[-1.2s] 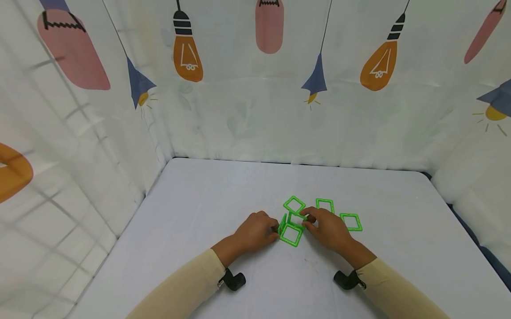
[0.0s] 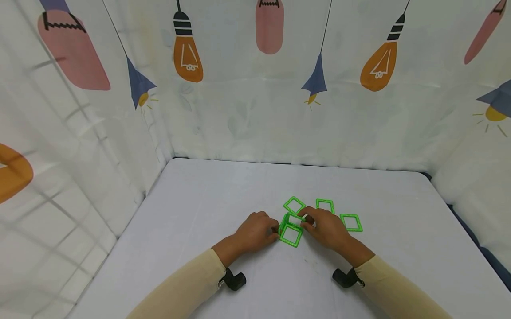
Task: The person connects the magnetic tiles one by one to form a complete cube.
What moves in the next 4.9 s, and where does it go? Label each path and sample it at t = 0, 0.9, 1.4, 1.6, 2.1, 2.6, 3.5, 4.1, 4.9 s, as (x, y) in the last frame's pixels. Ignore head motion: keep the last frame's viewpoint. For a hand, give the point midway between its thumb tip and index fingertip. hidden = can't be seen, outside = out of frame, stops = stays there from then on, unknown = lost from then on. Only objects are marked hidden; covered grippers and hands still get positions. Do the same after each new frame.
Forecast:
green square magnetic tile: (295, 221) (295, 221) (295, 222) (295, 221) (294, 221) (292, 221) (286, 220) stops
left hand: (271, 239) (271, 239) (272, 232) (273, 230) (274, 228) (271, 228) (271, 230) (270, 234) (270, 236)

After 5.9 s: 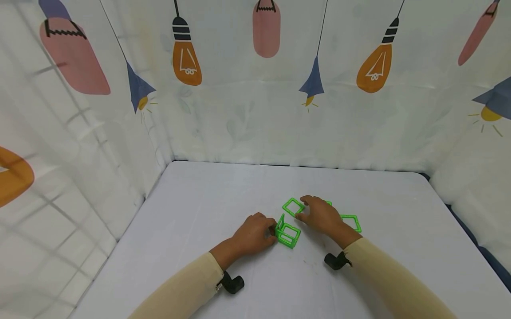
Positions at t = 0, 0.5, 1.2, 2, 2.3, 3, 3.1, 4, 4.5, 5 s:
green square magnetic tile: (293, 207) (293, 207) (294, 206) (294, 205) (296, 207) (299, 209) (299, 209) (297, 215) (296, 218) (295, 219)
right hand: (292, 210) (290, 210) (290, 209) (290, 206) (292, 207) (296, 209) (297, 210) (296, 217) (294, 219) (293, 221)

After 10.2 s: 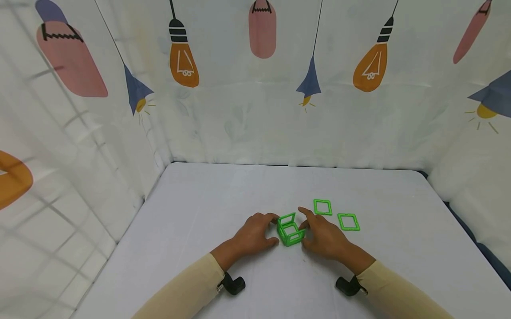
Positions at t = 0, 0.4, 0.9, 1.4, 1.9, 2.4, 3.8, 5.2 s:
right hand: (294, 227) (296, 224) (296, 221) (295, 220) (295, 219) (306, 213) (322, 206) (323, 205)

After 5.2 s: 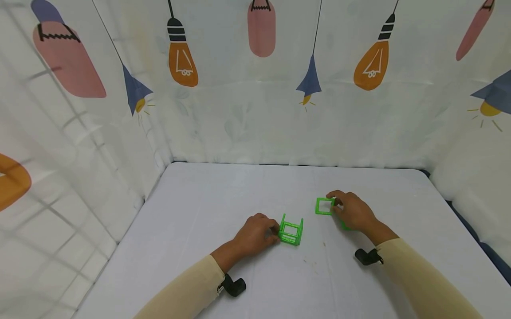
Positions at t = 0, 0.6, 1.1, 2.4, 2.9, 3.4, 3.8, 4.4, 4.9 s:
green square magnetic tile: (325, 206) (321, 207) (314, 208) (300, 212) (296, 214) (294, 216) stops
right hand: (324, 205) (320, 206) (313, 208) (298, 212) (294, 214) stops

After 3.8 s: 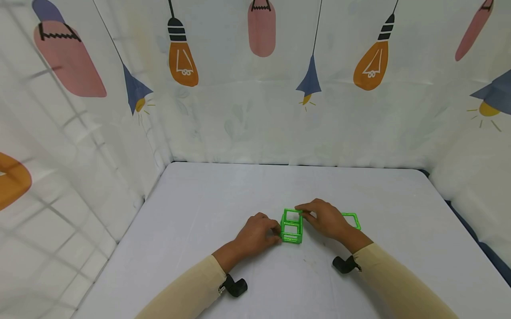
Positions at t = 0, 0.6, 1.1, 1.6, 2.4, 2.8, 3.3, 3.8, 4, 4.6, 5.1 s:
green square magnetic tile: (351, 221) (351, 221) (351, 221) (351, 221) (351, 221) (351, 221) (351, 221) (351, 221) (348, 223) (347, 223) (341, 220)
left hand: (274, 241) (274, 241) (274, 241) (273, 234) (275, 229) stops
right hand: (292, 215) (292, 216) (293, 216) (301, 219) (322, 221) (331, 222) (342, 222) (347, 222) (348, 221) (346, 221) (341, 217)

